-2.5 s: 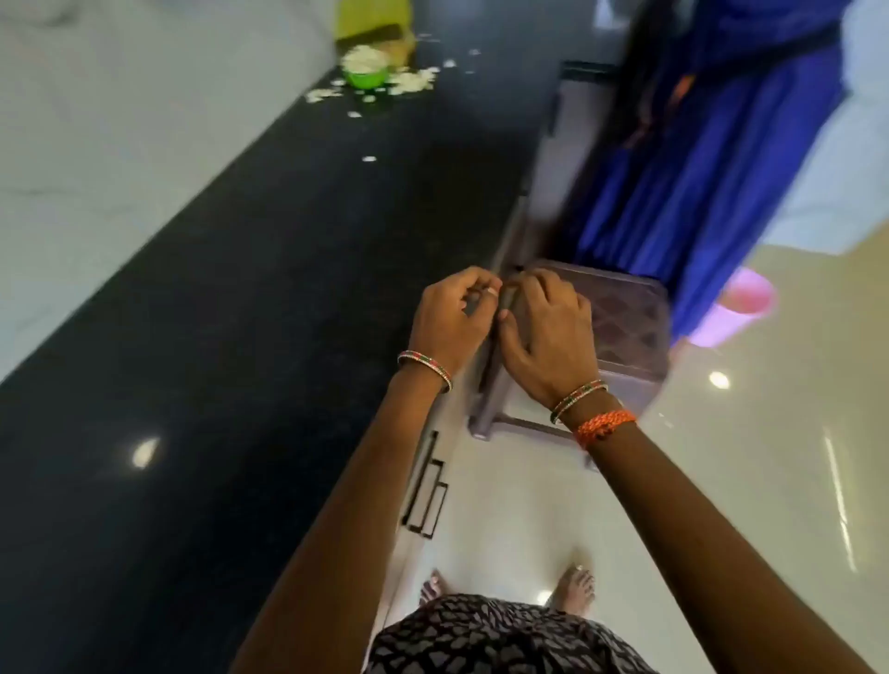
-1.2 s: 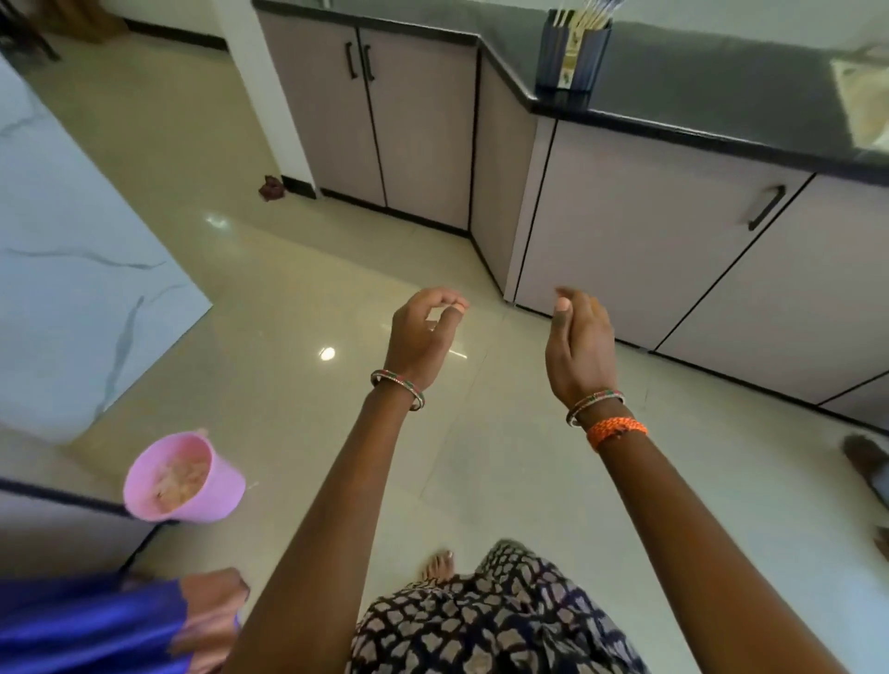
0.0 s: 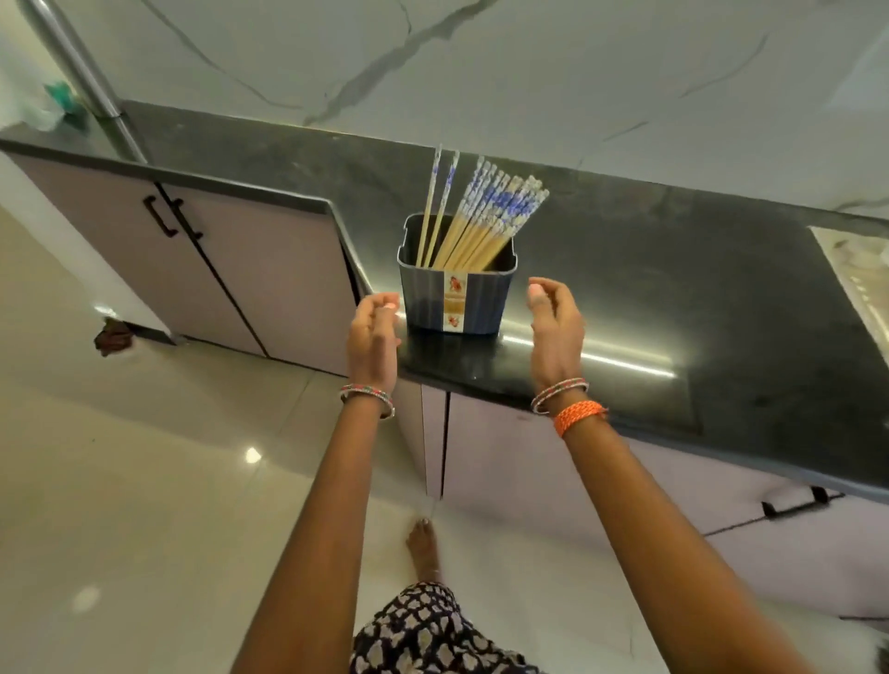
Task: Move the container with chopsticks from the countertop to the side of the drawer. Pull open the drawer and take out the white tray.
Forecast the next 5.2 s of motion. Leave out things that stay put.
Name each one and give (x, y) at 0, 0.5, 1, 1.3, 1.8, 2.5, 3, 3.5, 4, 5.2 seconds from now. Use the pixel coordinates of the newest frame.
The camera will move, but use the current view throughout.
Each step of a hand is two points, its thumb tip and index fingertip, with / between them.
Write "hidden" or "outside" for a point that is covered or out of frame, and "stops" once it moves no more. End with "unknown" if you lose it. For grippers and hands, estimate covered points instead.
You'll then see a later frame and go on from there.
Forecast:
dark ribbed chopstick container: (456, 282) (465, 292) (437, 260) (376, 353) outside hidden hidden hidden hidden hidden
left hand: (397, 304)/(408, 298) (412, 274)/(404, 263) (369, 241)/(399, 237) (301, 375)/(313, 352) outside unknown
right hand: (529, 287)/(523, 284) (512, 250)/(496, 260) (459, 192)/(444, 203) (370, 286)/(371, 302) outside unknown

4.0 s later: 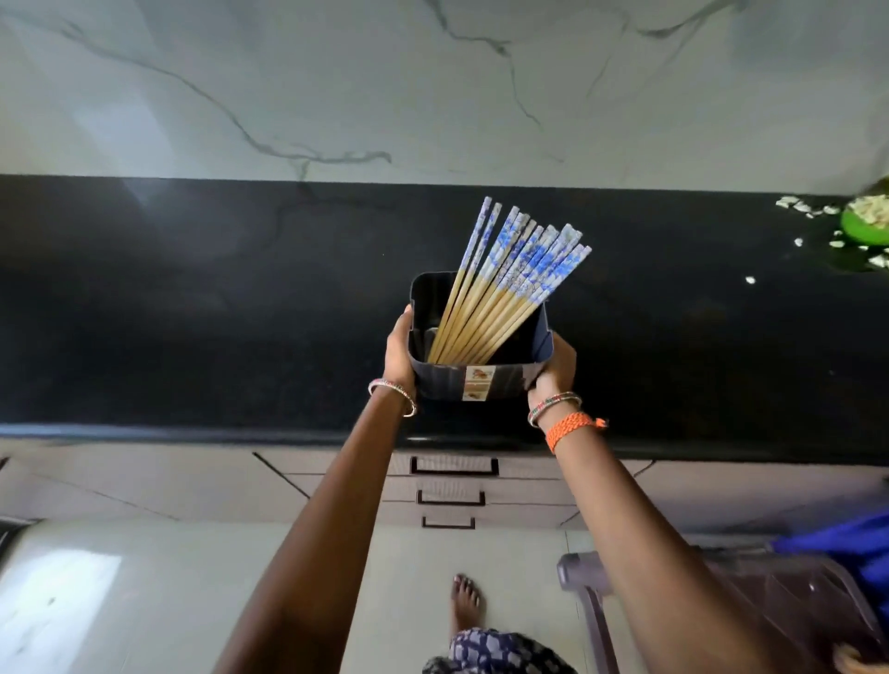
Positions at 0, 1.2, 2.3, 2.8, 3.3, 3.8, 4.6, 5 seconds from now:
dark ribbed chopstick container: (479, 347) (481, 321) stops
kitchen drawer with black handle: (454, 466) (447, 466) (450, 623) outside outside stops
white slotted plastic tray: hidden hidden outside outside (433, 580) outside outside outside
left hand: (417, 310)/(446, 327) (397, 495)/(407, 459) (400, 633)/(401, 595) outside (386, 535)/(400, 488) (379, 664)/(385, 656) outside (397, 365)/(415, 342)
right hand: (530, 333)/(530, 333) (445, 463)/(453, 474) (482, 667)/(487, 670) outside (490, 549)/(484, 530) outside/(487, 644) outside (556, 349)/(541, 338)

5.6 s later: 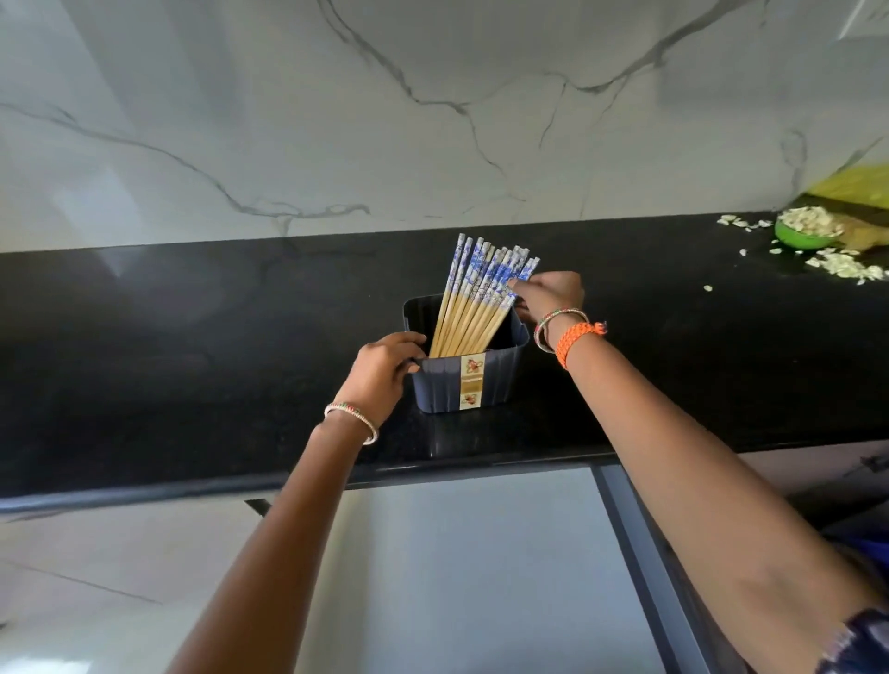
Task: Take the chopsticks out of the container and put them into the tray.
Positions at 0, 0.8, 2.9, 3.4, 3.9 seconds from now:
blue-topped wooden chopstick bunch: (503, 306) (584, 272) hidden outside outside
left hand: (401, 366)/(419, 359) (415, 440)/(439, 406) outside (431, 432)/(435, 395) (435, 370)/(440, 360)
right hand: (509, 285)/(518, 302) (655, 237)/(660, 242) unknown

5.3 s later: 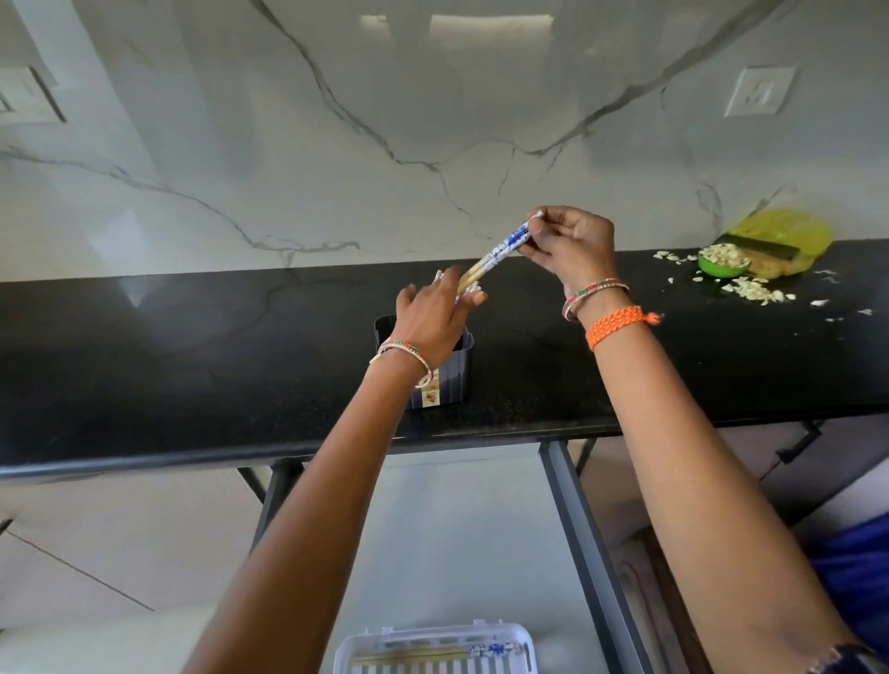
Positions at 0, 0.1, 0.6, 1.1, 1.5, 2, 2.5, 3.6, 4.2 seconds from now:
blue-topped wooden chopstick bunch: (476, 272) (470, 302) (408, 467) outside outside outside outside stops
blue-topped wooden chopstick bunch: hidden hidden hidden hidden hidden hidden hidden (450, 315) (460, 296)
left hand: (477, 289)/(464, 279) (472, 305)/(454, 321) (447, 438)/(428, 422) outside outside outside (371, 390)/(387, 375) (395, 355)/(403, 349) (401, 343)/(408, 332)
right hand: (531, 230)/(525, 226) (531, 253)/(530, 245) (475, 420)/(471, 393) outside/(441, 669) outside outside (477, 352)/(462, 353) (473, 281)/(473, 278) (486, 246)/(485, 241)

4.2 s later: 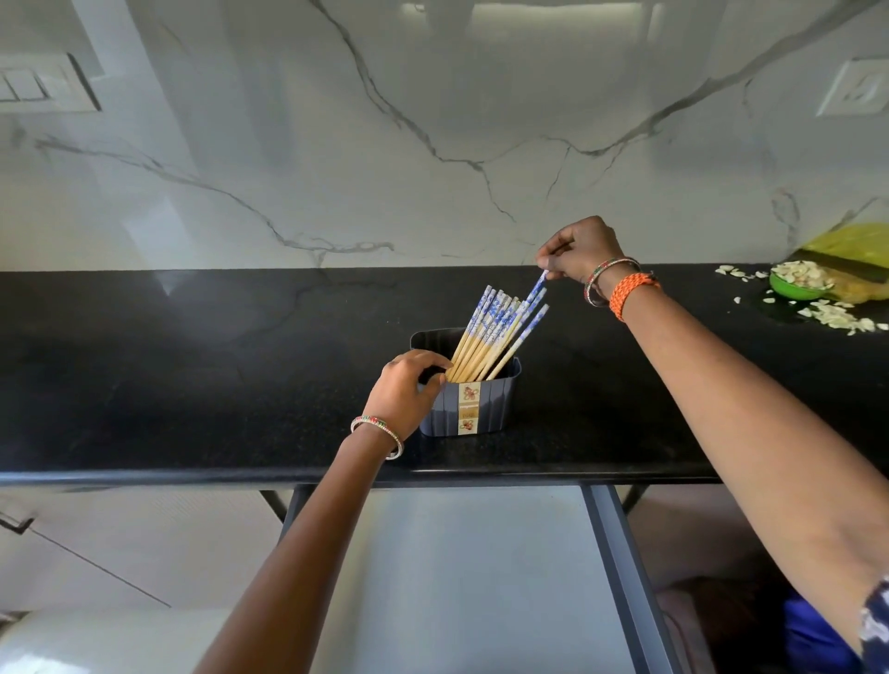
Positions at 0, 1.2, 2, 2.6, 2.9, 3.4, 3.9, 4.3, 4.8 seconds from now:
blue-topped wooden chopstick bunch: (514, 322) (501, 347) (484, 463) outside outside outside outside outside hidden
left hand: (442, 371)/(450, 358) (444, 387)/(452, 364) (470, 446)/(450, 441) outside outside outside (348, 639)/(361, 606) (428, 391)/(432, 364) (442, 374)/(438, 368)
right hand: (543, 262)/(542, 256) (533, 306)/(534, 302) (573, 413)/(561, 404) outside outside outside (482, 643)/(469, 644) (542, 356)/(533, 350) (514, 306)/(522, 322)

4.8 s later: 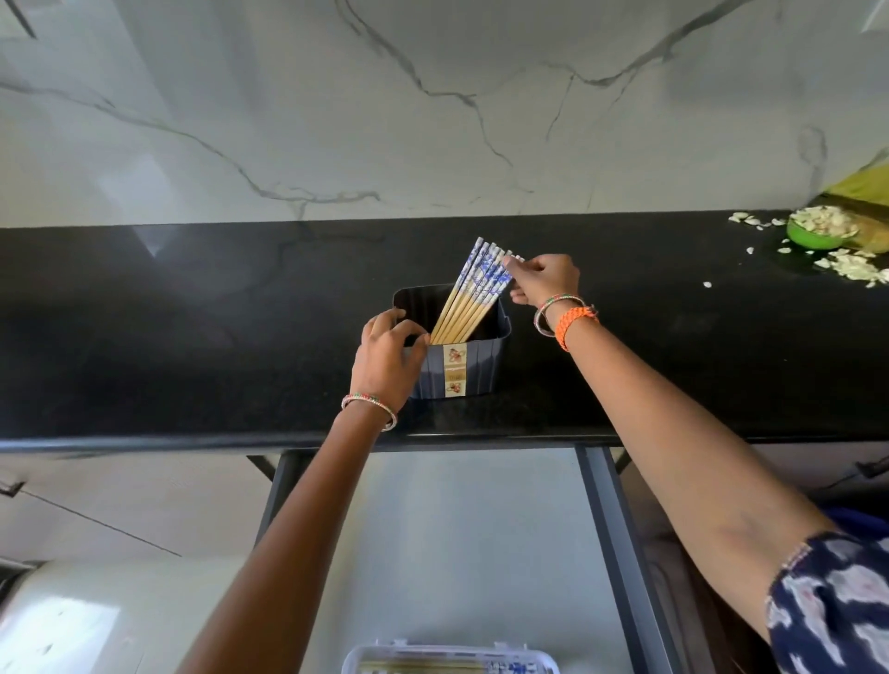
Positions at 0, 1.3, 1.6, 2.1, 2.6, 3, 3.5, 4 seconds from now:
white slotted plastic tray: (450, 661) (450, 661) (450, 661) outside outside outside outside outside
blue-topped wooden chopstick bunch: (483, 299) (455, 562) outside outside outside outside outside hidden
left hand: (426, 336)/(422, 330) (442, 523)/(444, 551) (335, 614)/(333, 607) outside outside outside (352, 635)/(364, 604) (426, 344)/(434, 322)
right hand: (505, 261)/(515, 278) (478, 548)/(451, 500) outside/(461, 651) outside outside/(443, 668) outside (480, 658)/(452, 654) (543, 266)/(529, 257)

